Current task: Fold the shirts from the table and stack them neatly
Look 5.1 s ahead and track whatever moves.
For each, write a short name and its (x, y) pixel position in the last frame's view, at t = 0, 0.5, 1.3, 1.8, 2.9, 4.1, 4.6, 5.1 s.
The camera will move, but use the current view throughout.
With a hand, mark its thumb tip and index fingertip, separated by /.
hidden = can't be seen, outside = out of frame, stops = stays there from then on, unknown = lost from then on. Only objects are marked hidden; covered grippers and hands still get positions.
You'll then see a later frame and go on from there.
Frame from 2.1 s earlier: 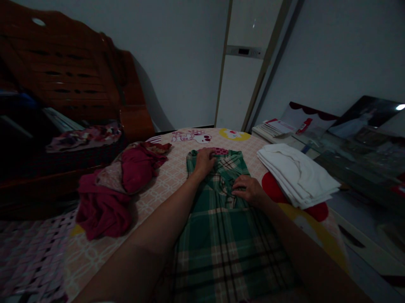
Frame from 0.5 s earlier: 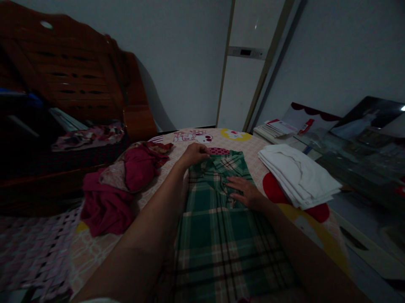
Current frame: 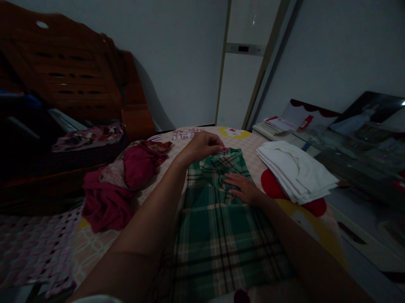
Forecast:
green plaid shirt: (223, 209) (225, 213) (226, 209) (228, 212) (226, 209) (220, 184) (218, 181) (221, 183)
left hand: (223, 150)/(222, 151) (216, 209)/(216, 205) (211, 215)/(210, 208) (215, 213)/(218, 216) (216, 192)/(218, 189) (193, 149)/(196, 143) (188, 165)/(186, 157) (192, 193)/(180, 204)
right hand: (228, 192)/(222, 183) (253, 196)/(250, 198) (250, 210)/(251, 207) (258, 218)/(248, 215) (248, 191)/(248, 191) (231, 158)/(229, 157) (235, 175)/(231, 170) (259, 193)/(267, 204)

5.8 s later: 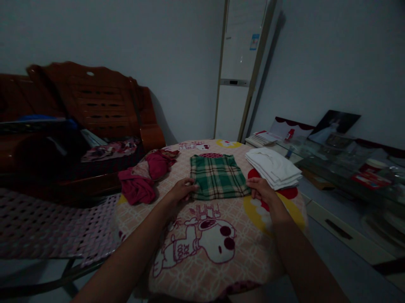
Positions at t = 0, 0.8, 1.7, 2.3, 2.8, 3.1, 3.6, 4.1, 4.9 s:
green plaid shirt: (217, 176) (217, 177) (216, 175) (217, 177) (219, 181) (216, 179) (217, 180) (219, 184) (220, 177)
left hand: (200, 187)/(196, 185) (196, 193)/(195, 181) (232, 189)/(235, 181) (232, 191)/(235, 182) unknown
right hand: (246, 184)/(247, 183) (247, 188)/(245, 184) (251, 180)/(250, 183) (232, 163)/(234, 168) (235, 155)/(235, 157) (228, 159)/(227, 158) (224, 162)/(222, 158) (232, 161)/(231, 160) (246, 168)/(246, 163)

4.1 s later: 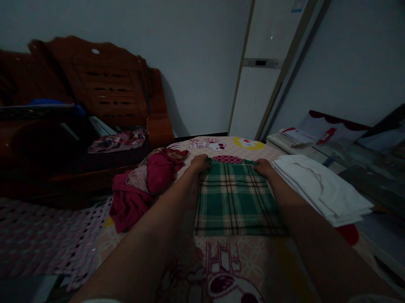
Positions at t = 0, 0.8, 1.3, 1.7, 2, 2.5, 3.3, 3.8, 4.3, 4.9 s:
green plaid shirt: (235, 196) (242, 198) (241, 207) (241, 211) (238, 211) (239, 211) (237, 212) (237, 212) (240, 212) (241, 213)
left hand: (208, 167)/(208, 160) (211, 183)/(215, 180) (201, 207)/(210, 202) (212, 206)/(207, 210) (235, 225)/(240, 217) (231, 227)/(237, 228) (208, 193)/(211, 192) (212, 210)/(206, 211) (198, 202)/(192, 208) (199, 207)/(195, 209)
right hand: (254, 168)/(253, 166) (280, 188)/(280, 180) (285, 209)/(279, 202) (284, 205)/(277, 203) (261, 215)/(258, 209) (268, 226)/(265, 227) (262, 212)/(253, 204) (252, 218)/(242, 208) (232, 226)/(225, 224) (219, 219)/(209, 220)

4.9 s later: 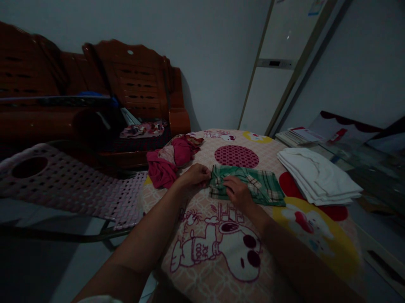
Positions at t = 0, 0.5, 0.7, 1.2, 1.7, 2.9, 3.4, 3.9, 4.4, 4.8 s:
left hand: (212, 178)/(208, 180) (219, 184)/(213, 186) (218, 185)/(216, 184) (223, 186)/(221, 184) (215, 185)/(212, 185) (214, 180)/(207, 188) (216, 178)/(210, 178) (225, 179)/(225, 179) (226, 176)/(226, 177) (227, 173)/(234, 170)
right hand: (227, 187)/(220, 187) (231, 189)/(225, 189) (231, 186)/(229, 185) (232, 183)/(229, 179) (230, 187)/(223, 185) (243, 179)/(236, 178) (249, 176)/(242, 174) (239, 187)/(231, 186) (238, 186)/(232, 186) (245, 179)/(236, 175)

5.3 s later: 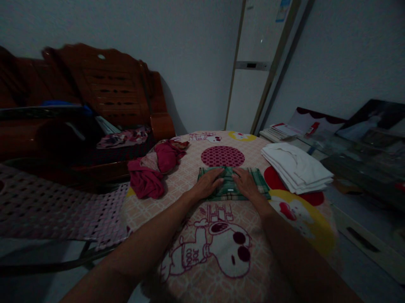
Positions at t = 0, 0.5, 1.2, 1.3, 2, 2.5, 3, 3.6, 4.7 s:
left hand: (221, 180)/(225, 171) (196, 166)/(198, 172) (197, 172)/(197, 174) (197, 172)/(198, 174) (199, 174)/(199, 177) (201, 175)/(201, 178) (197, 174)/(197, 177) (200, 169)/(200, 175) unknown
right hand: (233, 175)/(230, 170) (256, 172)/(258, 173) stops

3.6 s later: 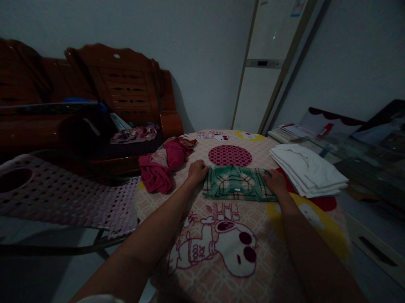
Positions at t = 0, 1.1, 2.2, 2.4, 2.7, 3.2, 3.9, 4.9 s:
green plaid shirt: (238, 183) (237, 183) (238, 183) (238, 183) (238, 183) (237, 183) (237, 182) (300, 151)
right hand: (263, 174)/(265, 173) (263, 174)/(264, 173) (263, 174)/(264, 173) (263, 174)/(264, 173) (267, 172)/(266, 173) (262, 174)/(265, 171) (262, 173)/(264, 171) (338, 163)/(341, 166)

